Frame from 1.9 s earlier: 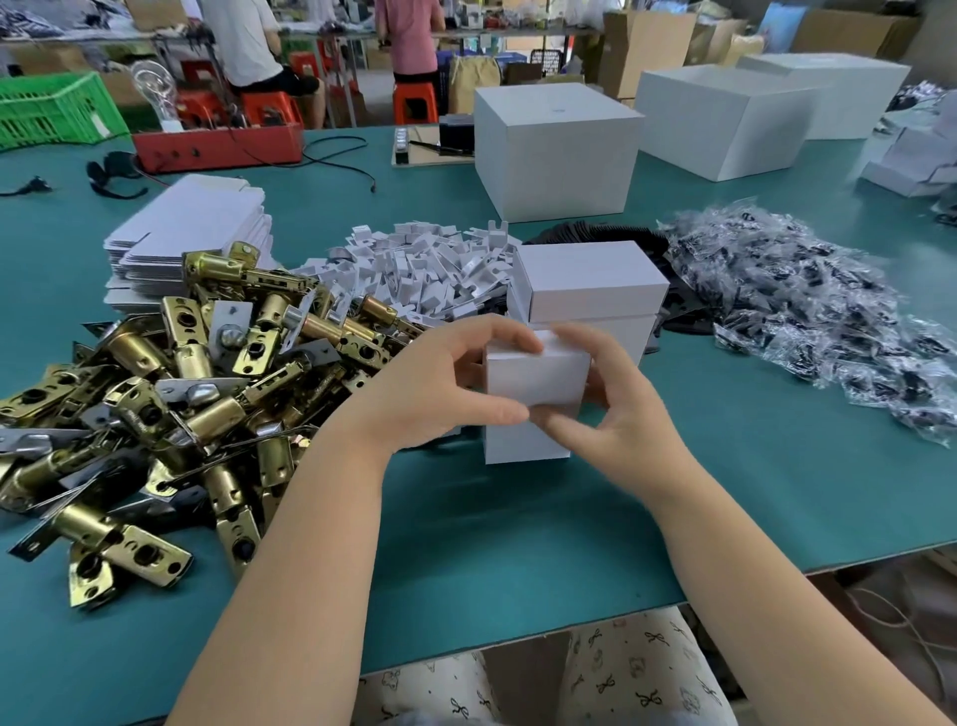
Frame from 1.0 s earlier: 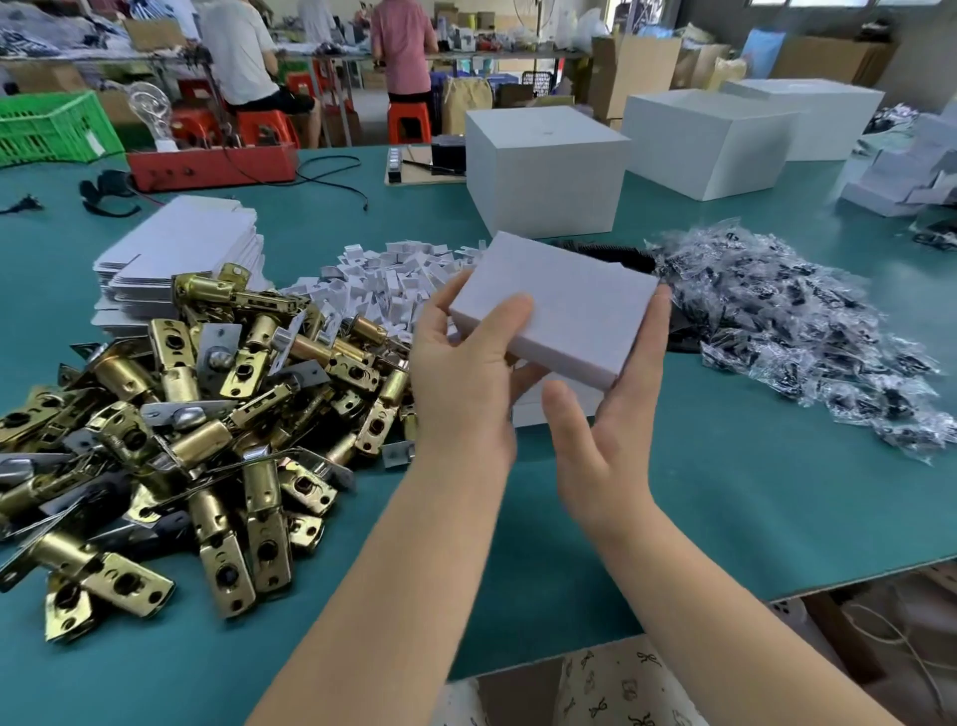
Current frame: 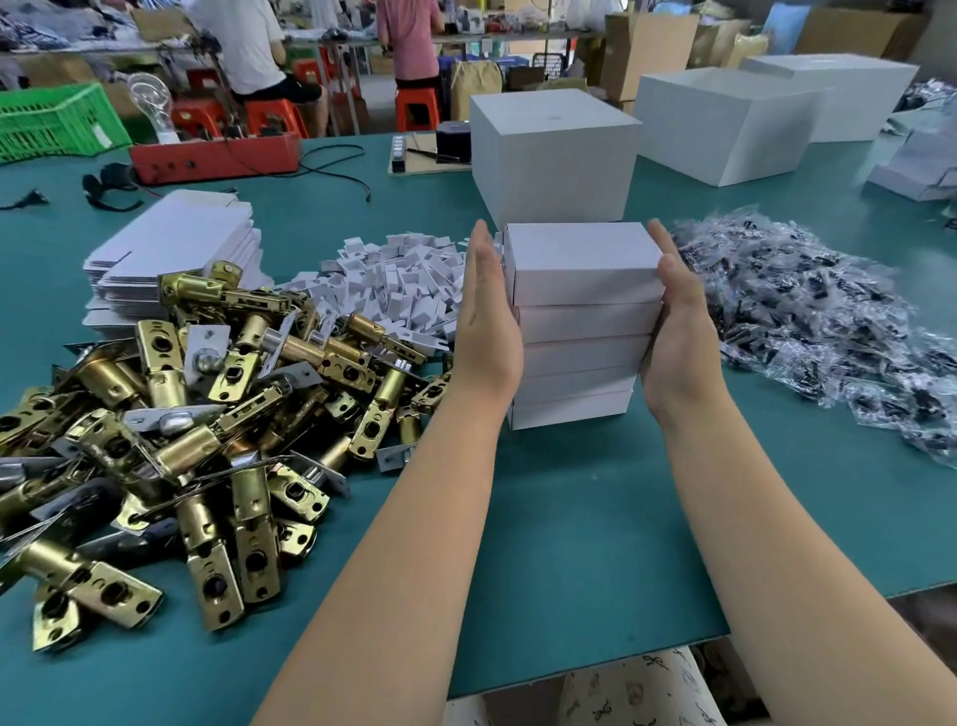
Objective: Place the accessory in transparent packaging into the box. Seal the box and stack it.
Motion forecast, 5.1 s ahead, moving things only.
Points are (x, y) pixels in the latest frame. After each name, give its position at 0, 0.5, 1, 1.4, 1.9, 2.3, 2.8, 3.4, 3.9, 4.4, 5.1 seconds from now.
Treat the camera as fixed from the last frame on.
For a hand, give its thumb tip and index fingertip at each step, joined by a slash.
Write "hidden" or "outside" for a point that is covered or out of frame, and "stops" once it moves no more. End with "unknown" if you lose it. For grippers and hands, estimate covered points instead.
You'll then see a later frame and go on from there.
white folding carton with flaps: (172, 229) (172, 229) (172, 229) (172, 229) (172, 229) (209, 213) (248, 154) (453, 355) (470, 359) (475, 356) (449, 385)
left hand: (483, 241)/(477, 223) (505, 234)/(505, 225) (518, 244)/(503, 231) (515, 254)/(492, 236) (433, 228)/(418, 208) (216, 238)/(194, 246) (171, 150)/(168, 151) (418, 433)/(426, 346) (459, 438)/(442, 336) (444, 448)/(456, 347) (491, 428)/(453, 385)
right hand: (649, 256)/(634, 219) (661, 249)/(620, 226) (664, 251)/(611, 239) (663, 249)/(607, 253) (660, 313)/(646, 296) (431, 502)/(437, 505) (432, 482)/(432, 487) (480, 406)/(514, 359) (464, 447)/(473, 388) (492, 439)/(480, 357) (499, 398)/(483, 385)

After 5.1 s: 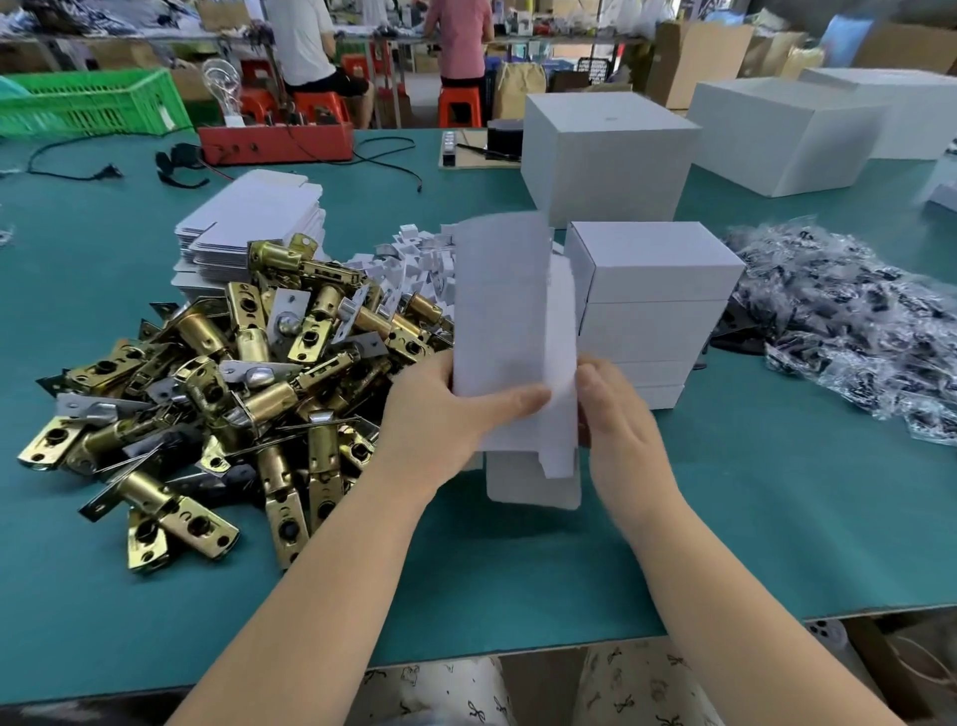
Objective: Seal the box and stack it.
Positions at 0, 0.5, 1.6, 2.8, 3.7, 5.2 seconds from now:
white folding carton with flaps: (516, 359) (542, 413) (528, 449) (529, 411) (558, 454) (565, 527)
left hand: (555, 402)/(515, 362) (527, 350)/(499, 405) (480, 330)/(473, 401) (456, 310)/(504, 315) (508, 360)/(543, 357) (518, 387)/(537, 403)
right hand: (567, 373)/(544, 363) (578, 363)/(578, 401) (580, 361)/(605, 421) (564, 389)/(554, 337) (564, 384)/(580, 318) (549, 379)/(535, 387)

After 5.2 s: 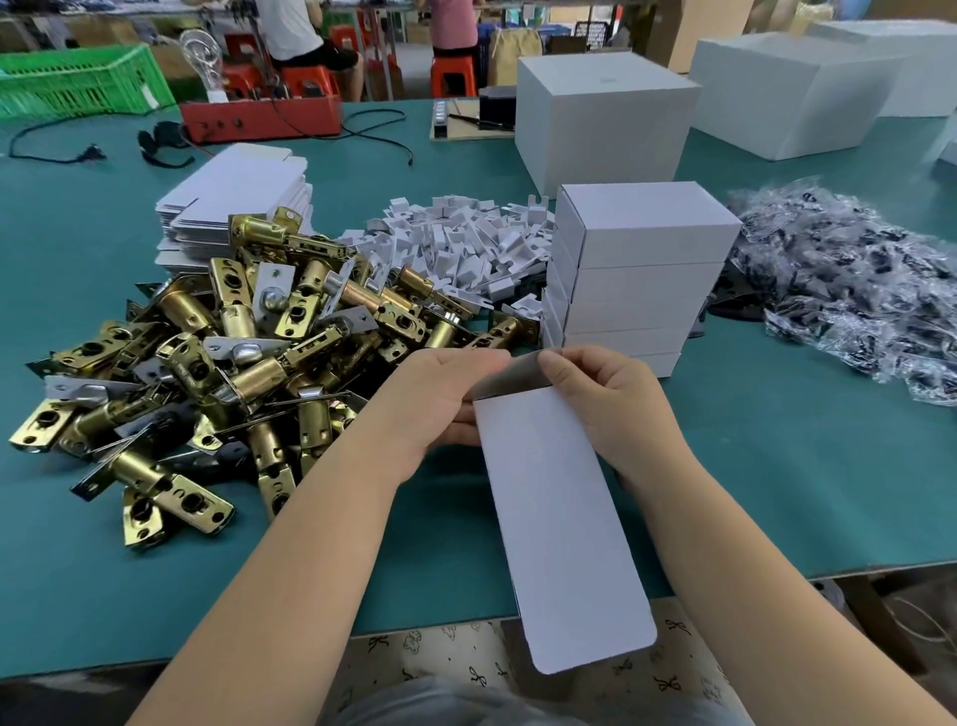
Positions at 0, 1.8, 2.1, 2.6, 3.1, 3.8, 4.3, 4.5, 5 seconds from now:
white folding carton with flaps: (556, 494) (489, 304) (481, 311) (470, 300) (481, 310) (494, 310) (495, 316) stops
left hand: (510, 358)/(529, 373) (513, 331)/(500, 284) (468, 307)/(479, 290) (469, 311)/(475, 289) (481, 323)/(489, 306) (507, 336)/(506, 322) (539, 363)/(539, 321) (538, 366)/(542, 327) (538, 360)/(537, 334)
right hand: (541, 349)/(527, 358) (607, 333)/(616, 273) (588, 340)/(583, 324) (581, 372)/(595, 311) (593, 369)/(593, 316) (616, 316)/(607, 275) (619, 319)/(617, 278) (616, 316)/(610, 283) (620, 321)/(606, 285)

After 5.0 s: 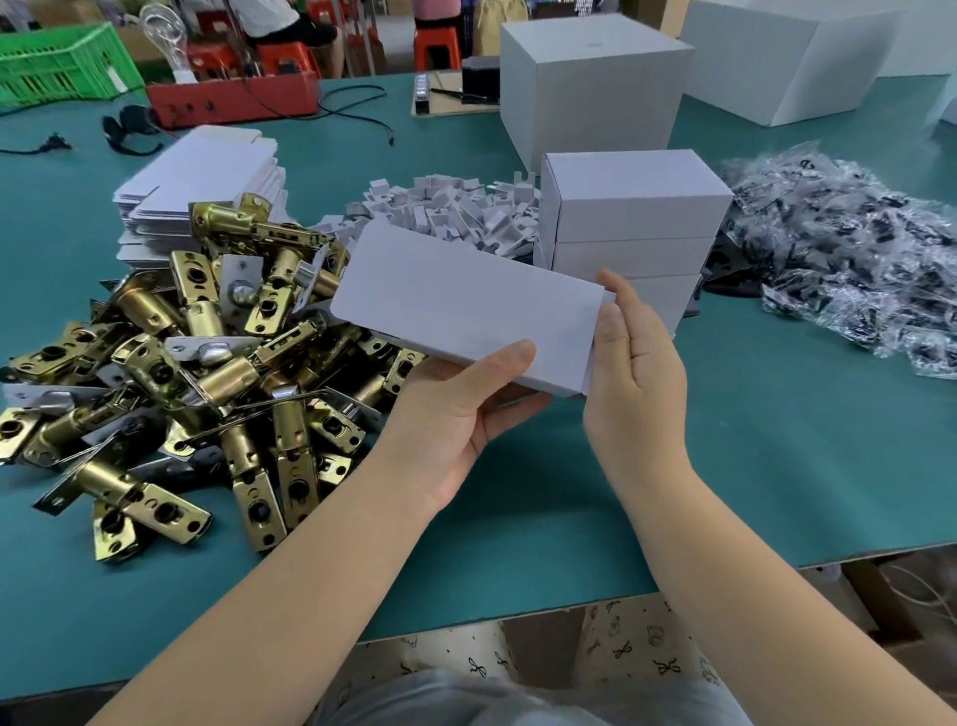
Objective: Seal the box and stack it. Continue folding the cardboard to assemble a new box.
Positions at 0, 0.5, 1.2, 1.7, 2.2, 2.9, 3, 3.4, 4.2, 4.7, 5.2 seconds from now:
white folding carton with flaps: (478, 310) (493, 317) (536, 338) (565, 356) (583, 358) (580, 358) (580, 359) (573, 357) (565, 365) (564, 367) (542, 368)
brass door latch: hidden hidden hidden (480, 323) (476, 331) (480, 315) (472, 308) (403, 190) (553, 266) hidden hidden
left hand: (524, 350)/(523, 321) (558, 371)/(553, 328) (536, 408)/(539, 359) (543, 441)/(548, 359) (460, 349)/(437, 330) (459, 298)/(450, 275) (441, 287)/(434, 267) (312, 144)/(344, 131) (520, 208)/(546, 158) (571, 396)/(545, 275) (520, 417)/(545, 345)
right hand: (611, 305)/(596, 266) (588, 301)/(594, 261) (539, 367)/(505, 384) (620, 301)/(603, 308) (631, 305)/(632, 296) (624, 305)/(615, 297) (624, 307)/(612, 300) (613, 305)/(598, 277) (621, 306)/(575, 289) (608, 317)/(576, 304) (528, 382)/(531, 311)

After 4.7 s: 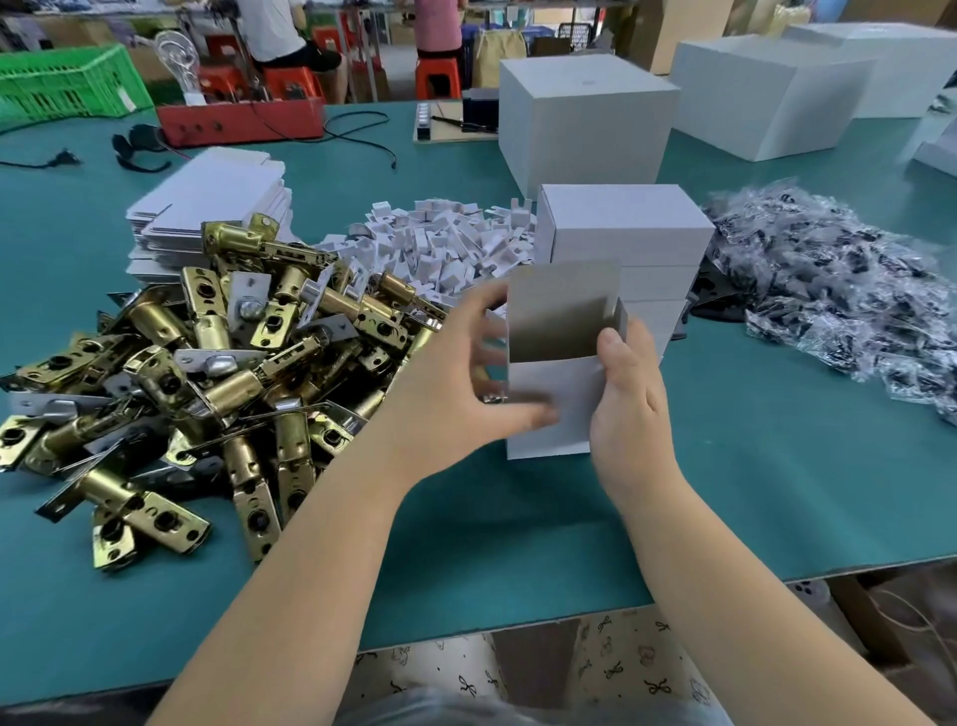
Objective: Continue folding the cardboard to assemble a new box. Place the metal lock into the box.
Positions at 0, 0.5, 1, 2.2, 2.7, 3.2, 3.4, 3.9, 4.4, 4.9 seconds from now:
white folding carton with flaps: (556, 385) (535, 386) (536, 388) (458, 378) (453, 377) (458, 377) (464, 388) (473, 393) (473, 394) (481, 380)
small white plastic accessory: hidden hidden hidden hidden hidden hidden (425, 243) (485, 192) hidden hidden
left hand: (562, 413)/(539, 298) (514, 433)/(538, 364) (520, 439)/(527, 384) (472, 334)/(480, 313) (456, 320)/(471, 310) (464, 321)/(477, 311) (475, 341)/(492, 339) (455, 312)/(492, 297) (456, 310)/(489, 310) (447, 308)/(465, 296)
right hand: (598, 338)/(567, 326) (522, 399)/(526, 331) (720, 302)/(732, 280) unknown

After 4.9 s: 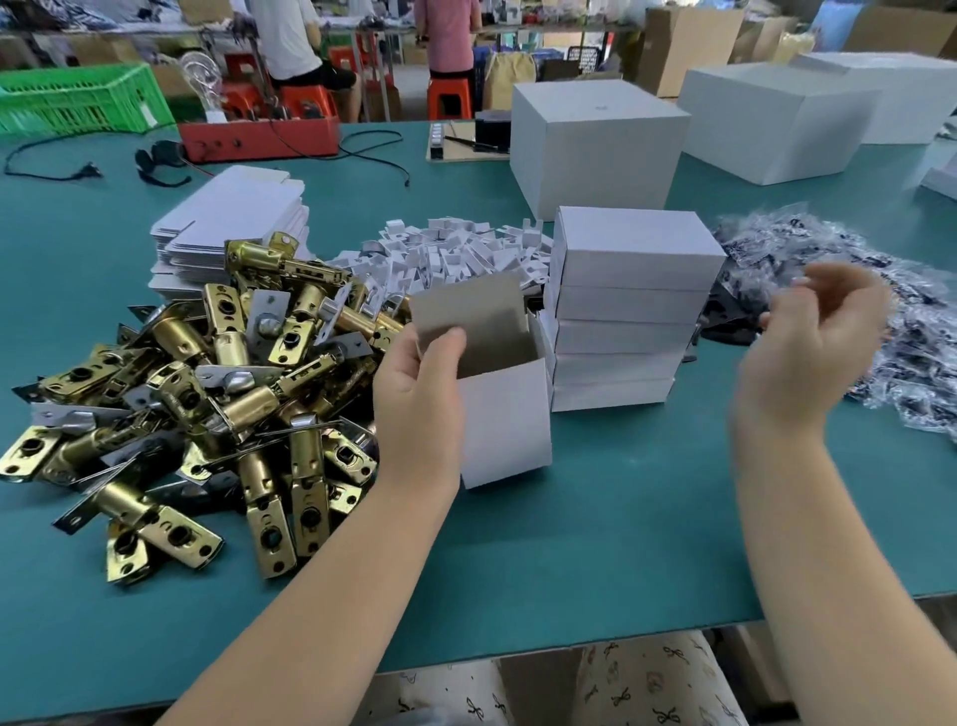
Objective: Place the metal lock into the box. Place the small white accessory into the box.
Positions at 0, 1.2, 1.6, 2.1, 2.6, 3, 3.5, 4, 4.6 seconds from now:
white folding carton with flaps: (496, 401) (539, 414) (533, 422) (538, 423) (539, 426) (541, 426) (539, 424) (539, 429) (533, 418)
black strike plate: hidden (722, 335) (730, 335) (573, 265) (633, 327) (607, 334) (621, 304) (538, 350) (528, 312)
left hand: (464, 330)/(483, 319) (479, 364)/(524, 292) (545, 391)/(510, 333) (565, 395)/(532, 370) (577, 396)/(521, 370) (578, 418)/(530, 354) (577, 414)/(528, 356) (575, 411)/(530, 356) (553, 377)/(527, 339)
right hand: (785, 293)/(798, 265) (735, 347)/(722, 322) (753, 339)/(747, 315) (592, 249)/(568, 257) (635, 323)/(643, 310) (614, 296)/(601, 279) (583, 303)/(583, 328) (530, 328)/(542, 354) (523, 281)/(517, 279)

